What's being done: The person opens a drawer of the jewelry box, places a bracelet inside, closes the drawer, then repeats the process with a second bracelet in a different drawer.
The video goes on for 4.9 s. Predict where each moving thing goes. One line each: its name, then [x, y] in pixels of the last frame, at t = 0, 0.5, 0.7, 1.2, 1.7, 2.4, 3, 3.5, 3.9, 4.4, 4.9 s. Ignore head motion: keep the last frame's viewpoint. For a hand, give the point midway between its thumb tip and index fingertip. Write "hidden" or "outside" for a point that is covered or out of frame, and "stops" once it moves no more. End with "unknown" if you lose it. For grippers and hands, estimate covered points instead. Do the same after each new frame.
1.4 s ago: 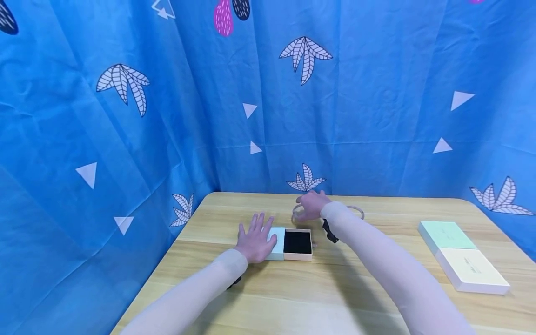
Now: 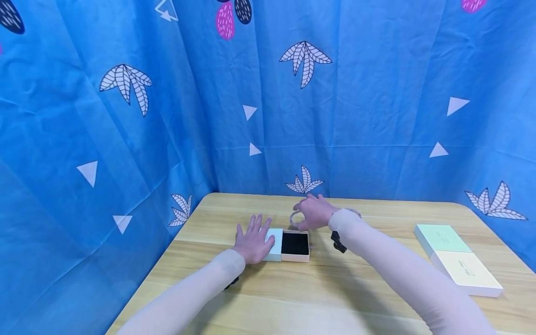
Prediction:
pale purple bracelet: [300, 220] [298, 224] [298, 228] [298, 234] [295, 239] [291, 241] stops
right hand: [293, 221] [292, 228] [292, 232] [292, 238] [289, 241] [284, 244] [282, 244] [282, 244] [283, 244] [286, 245] [289, 241]

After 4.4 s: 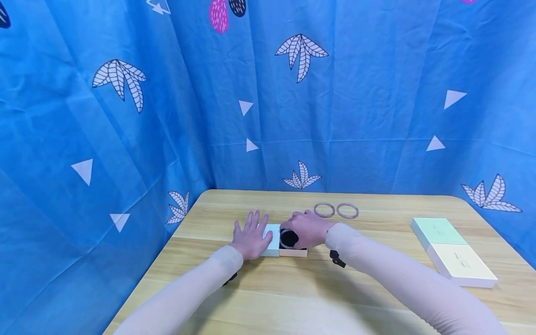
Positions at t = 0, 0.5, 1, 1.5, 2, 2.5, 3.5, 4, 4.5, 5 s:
right hand: [284, 241] [287, 237] [293, 236] [296, 237] [299, 237] [299, 237] [296, 236] [295, 236] [294, 235] [285, 235]

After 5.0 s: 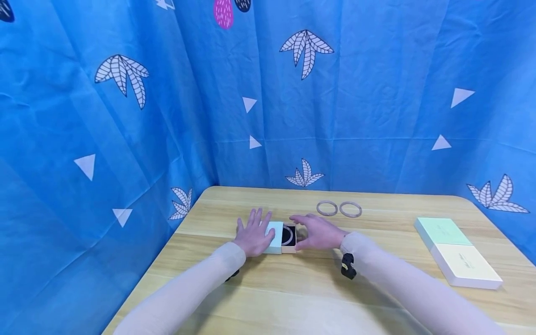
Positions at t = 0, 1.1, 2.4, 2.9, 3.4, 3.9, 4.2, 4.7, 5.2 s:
right hand: [288, 234] [285, 234] [278, 233] stops

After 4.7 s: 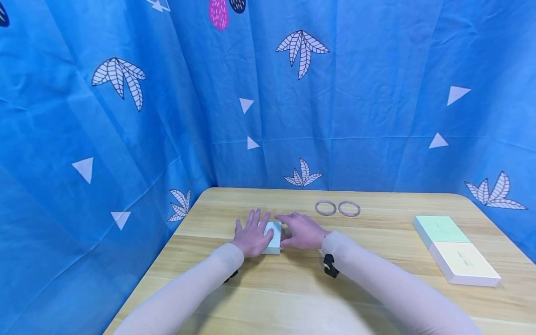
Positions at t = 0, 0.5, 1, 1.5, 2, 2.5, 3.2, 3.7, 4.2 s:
light blue jewelry box with drawer: [267, 237] [268, 238] [266, 238] [265, 237] [266, 238] [264, 237] [252, 234] stops
left hand: [268, 221] [268, 221] [268, 223] [266, 226] [264, 236] [263, 235] [248, 232] stops
right hand: [274, 232] [274, 232] [272, 232] [270, 234] [269, 235] [266, 235] [252, 232] stops

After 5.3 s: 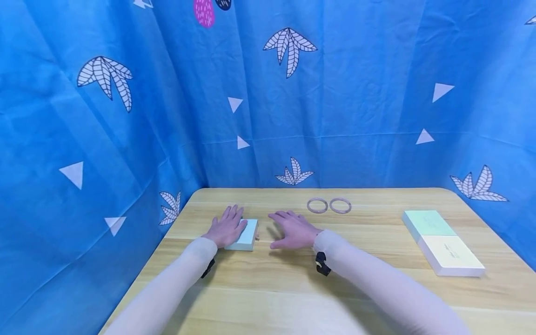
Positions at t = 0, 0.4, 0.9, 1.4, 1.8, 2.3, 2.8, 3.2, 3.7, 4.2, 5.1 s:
right hand: [265, 231] [270, 232] [280, 234] [297, 235] [317, 235] [338, 236] [357, 238] [375, 238] [391, 240] [402, 239] [414, 242]

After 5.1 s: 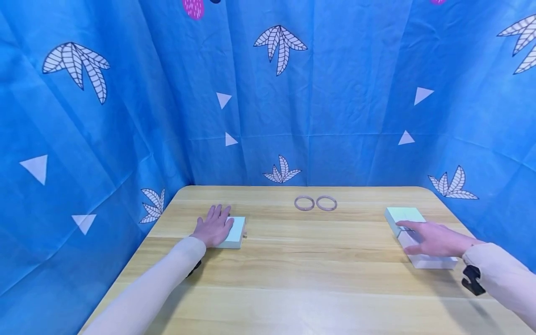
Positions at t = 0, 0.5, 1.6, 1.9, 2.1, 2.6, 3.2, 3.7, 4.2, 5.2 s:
cream jewelry box: [428, 251] [428, 251] [428, 251] [429, 249] [428, 249] [429, 250] [429, 251] [428, 251] [422, 247] [390, 238]
right hand: [398, 239] [399, 238] [411, 248] [413, 249] [413, 250] [414, 251] [414, 252] [413, 252] [406, 248] [375, 237]

